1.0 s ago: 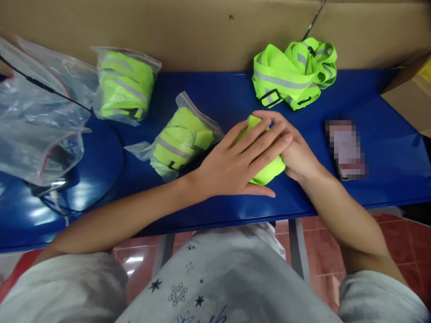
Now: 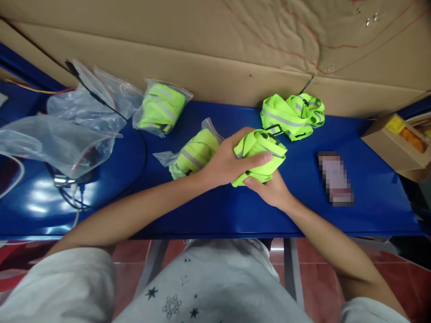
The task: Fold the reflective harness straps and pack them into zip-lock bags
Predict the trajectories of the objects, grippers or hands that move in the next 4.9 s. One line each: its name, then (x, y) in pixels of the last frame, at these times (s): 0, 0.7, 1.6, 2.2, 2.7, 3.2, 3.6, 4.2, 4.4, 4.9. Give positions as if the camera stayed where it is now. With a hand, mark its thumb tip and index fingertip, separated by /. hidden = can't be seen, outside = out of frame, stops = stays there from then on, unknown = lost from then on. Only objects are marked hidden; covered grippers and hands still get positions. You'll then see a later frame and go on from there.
neon green reflective harness: (259, 156) (265, 152) (269, 159) (259, 157) (294, 154) (270, 178) (272, 183) (270, 183) (264, 179) (262, 184)
clear zip-lock bag: (59, 144) (59, 144) (59, 144) (82, 146) (204, 154) (212, 156) (208, 156) (211, 157) (205, 154) (217, 154)
left hand: (279, 158)/(266, 146) (278, 170)/(284, 153) (270, 202)/(277, 163) (80, 167)/(99, 130) (208, 172)/(196, 130) (238, 171)/(260, 148) (250, 185)/(268, 157) (251, 196)/(251, 168) (246, 186)/(248, 160) (246, 187)/(261, 165)
right hand: (240, 181)/(238, 166) (262, 156)/(256, 150) (254, 172)/(261, 154) (249, 166)/(255, 144) (287, 168)/(279, 146) (264, 188)/(259, 167) (268, 194)/(256, 176) (265, 196)/(263, 185) (256, 190)/(253, 177) (253, 195)/(255, 178)

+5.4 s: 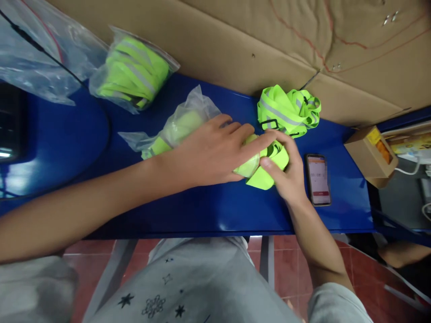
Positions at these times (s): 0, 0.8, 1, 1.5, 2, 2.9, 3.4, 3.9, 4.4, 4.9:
neon green reflective harness: (263, 161) (262, 160) (260, 159) (251, 172) (251, 171) (249, 169) (243, 167) (242, 178) (205, 195) (224, 190)
clear zip-lock bag: (199, 130) (211, 143) (210, 143) (206, 150) (208, 146) (209, 159) (214, 161) (214, 167) (211, 190) (229, 182)
left hand: (238, 164)/(272, 137) (248, 166)/(276, 135) (247, 167)/(276, 129) (242, 179)/(276, 142) (237, 173)/(268, 136) (241, 184)/(274, 150) (247, 176)/(265, 125) (245, 178)/(268, 139) (243, 185)/(264, 145) (246, 167)/(243, 166)
right hand: (258, 162)/(266, 137) (259, 154)/(266, 153) (271, 155)/(265, 144) (248, 169)/(249, 160) (247, 170)/(252, 154) (249, 157)/(264, 159) unknown

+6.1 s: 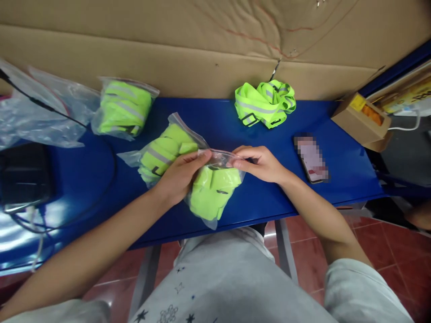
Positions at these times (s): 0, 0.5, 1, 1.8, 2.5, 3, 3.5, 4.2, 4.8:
neon green reflective harness: (214, 191) (213, 188) (216, 184) (218, 183) (220, 186) (220, 191) (219, 193) (218, 193) (217, 199)
clear zip-lock bag: (214, 187) (215, 184) (217, 180) (220, 181) (222, 185) (221, 190) (220, 192) (220, 194) (220, 200)
left hand: (217, 152)/(220, 159) (214, 148)/(216, 157) (210, 146)/(214, 155) (210, 146)/(218, 154) (212, 149)/(222, 159) (216, 151)/(229, 160) (216, 152)/(231, 163) (220, 158)/(223, 164) (222, 164)/(226, 169)
right hand: (233, 166)/(232, 169) (238, 161)/(245, 160) (237, 158)/(242, 153) (242, 148)/(249, 159) (239, 156)/(247, 162) (239, 163)/(245, 166) (235, 167)/(241, 168) (234, 168)/(235, 168) (230, 172)/(234, 173)

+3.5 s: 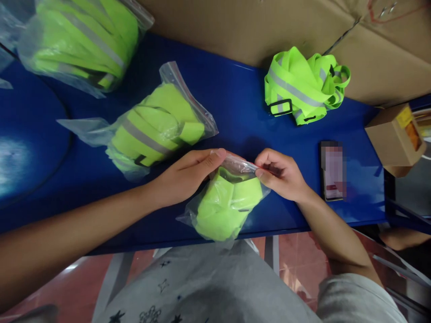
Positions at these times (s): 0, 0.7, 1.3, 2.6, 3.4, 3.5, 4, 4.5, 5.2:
neon green reflective harness: (226, 205) (224, 205) (222, 211) (225, 211) (233, 186) (235, 167) (232, 174) stops
clear zip-lock bag: (225, 199) (224, 201) (223, 208) (224, 209) (233, 183) (236, 164) (241, 157) stops
neon green reflective harness: (155, 128) (155, 128) (155, 128) (155, 128) (155, 128) (170, 124) (173, 134) (183, 174) (169, 190)
clear zip-lock bag: (154, 125) (154, 125) (154, 125) (154, 125) (154, 125) (169, 120) (178, 120) (176, 169) (171, 181)
left hand: (235, 151)/(246, 166) (236, 158)/(236, 165) (237, 166)/(239, 173) (233, 166)/(239, 172) (214, 160)/(235, 129) (199, 150)/(205, 93) unknown
right hand: (252, 173)/(258, 175) (249, 173)/(251, 173) (242, 176)/(249, 180) (242, 181)/(247, 177) (260, 158)/(264, 166) (266, 148)/(267, 156) (245, 153)/(246, 145) (232, 188)/(238, 182) (230, 181)/(236, 187)

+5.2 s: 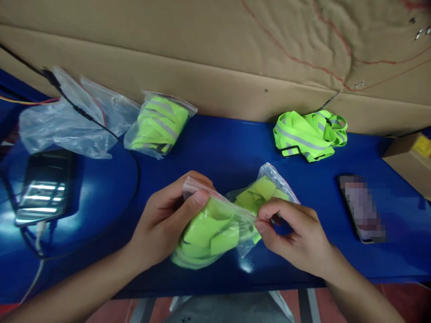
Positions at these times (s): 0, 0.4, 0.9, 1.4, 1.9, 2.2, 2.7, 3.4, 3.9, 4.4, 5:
neon green reflective harness: (261, 197) (261, 197) (226, 179) (214, 145) stops
clear zip-lock bag: (264, 196) (264, 196) (228, 177) (217, 145) stops
neon green reflective harness: (207, 231) (205, 227) (171, 244) (203, 227) (235, 221) (233, 203) (240, 201) (288, 163) (283, 162) (245, 181) (211, 235)
clear zip-lock bag: (211, 224) (209, 222) (177, 242) (207, 223) (242, 218) (238, 204) (245, 201) (147, 114) (180, 127) stops
left hand: (206, 194)/(218, 203) (201, 180)/(213, 193) (188, 167)/(188, 191) (206, 177)/(216, 197) (242, 245)/(255, 229) (229, 237)/(234, 232) (228, 219)/(236, 201) (159, 154)/(109, 78) (249, 190)/(269, 158) (245, 161)/(247, 159) (131, 255)/(123, 235)
right hand: (257, 223)/(263, 229) (251, 232)/(252, 213) (222, 201)/(219, 157) (247, 215)/(236, 207) (254, 212)/(265, 223) (274, 194)/(278, 206) (263, 214)/(258, 194) (326, 156)/(313, 165) (318, 163)/(309, 144) (324, 177)/(315, 148) (312, 229)/(313, 209)

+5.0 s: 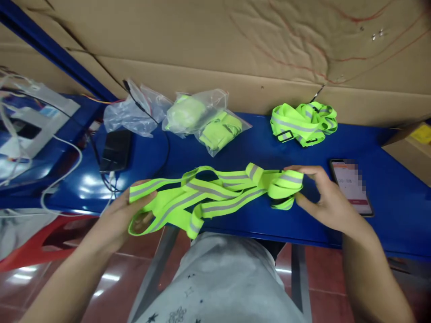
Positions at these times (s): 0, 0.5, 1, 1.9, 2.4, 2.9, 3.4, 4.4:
neon green reflective harness: (214, 196) (216, 189) (208, 192) (213, 179) (243, 171) (253, 151) (231, 172) (216, 190)
left hand: (161, 193)/(156, 186) (237, 218)/(246, 197) (221, 225)/(230, 207) (268, 180)/(265, 170) (293, 146)/(328, 105) (290, 118)/(291, 74) (244, 162)/(255, 149) (239, 177)/(243, 168)
right hand: (293, 191)/(292, 173) (279, 204)/(274, 187) (285, 197)/(305, 184) (283, 182)/(279, 181) (334, 145)/(323, 127) (302, 110)/(315, 66) (295, 149)/(286, 140) (247, 180)/(244, 161)

